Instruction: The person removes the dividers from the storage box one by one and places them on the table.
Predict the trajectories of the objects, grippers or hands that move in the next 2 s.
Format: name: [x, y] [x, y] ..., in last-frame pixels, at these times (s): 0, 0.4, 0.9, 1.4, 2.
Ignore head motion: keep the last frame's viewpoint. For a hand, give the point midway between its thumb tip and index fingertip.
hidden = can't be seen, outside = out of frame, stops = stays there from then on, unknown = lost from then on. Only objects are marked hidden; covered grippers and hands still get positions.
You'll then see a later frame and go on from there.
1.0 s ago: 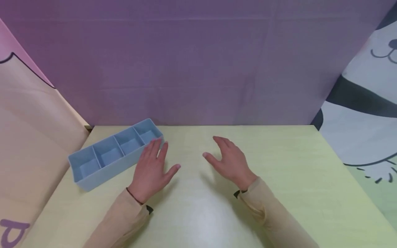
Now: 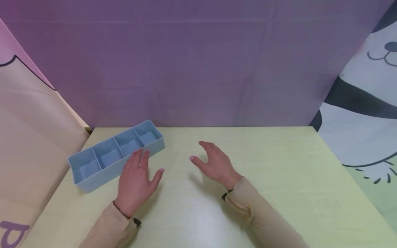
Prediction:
left hand: [156, 161] [147, 163] [134, 167] [125, 168] [109, 170]
right hand: [197, 149] [192, 151] [185, 151] [178, 150] [172, 146]

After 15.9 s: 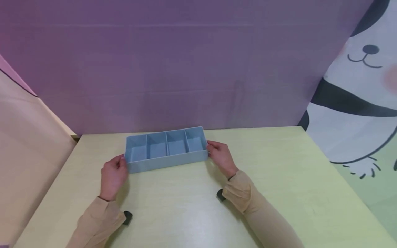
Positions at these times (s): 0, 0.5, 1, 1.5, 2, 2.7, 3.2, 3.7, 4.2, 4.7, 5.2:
blue plastic storage box: [167, 149] [170, 150] [172, 149] [176, 149] [180, 149] [185, 149] [187, 149] [190, 149] stops
blue plastic divider: [187, 141] [189, 141] [192, 141] [195, 141] [199, 142] [205, 142] [207, 142] [209, 143] stops
left hand: [124, 156] [127, 156] [130, 155] [135, 154] [138, 154] [145, 152] [147, 152] [150, 152] stops
right hand: [208, 144] [211, 144] [213, 144] [217, 145] [220, 145] [226, 146] [228, 147] [231, 147] stops

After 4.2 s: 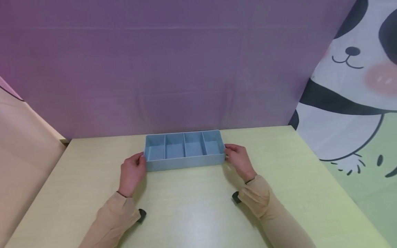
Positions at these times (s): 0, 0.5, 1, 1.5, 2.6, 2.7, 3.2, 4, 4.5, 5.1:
right hand: [226, 147] [225, 147] [225, 147] [226, 147] [224, 142] [224, 141] [220, 140] [216, 142] [213, 143] [209, 144]

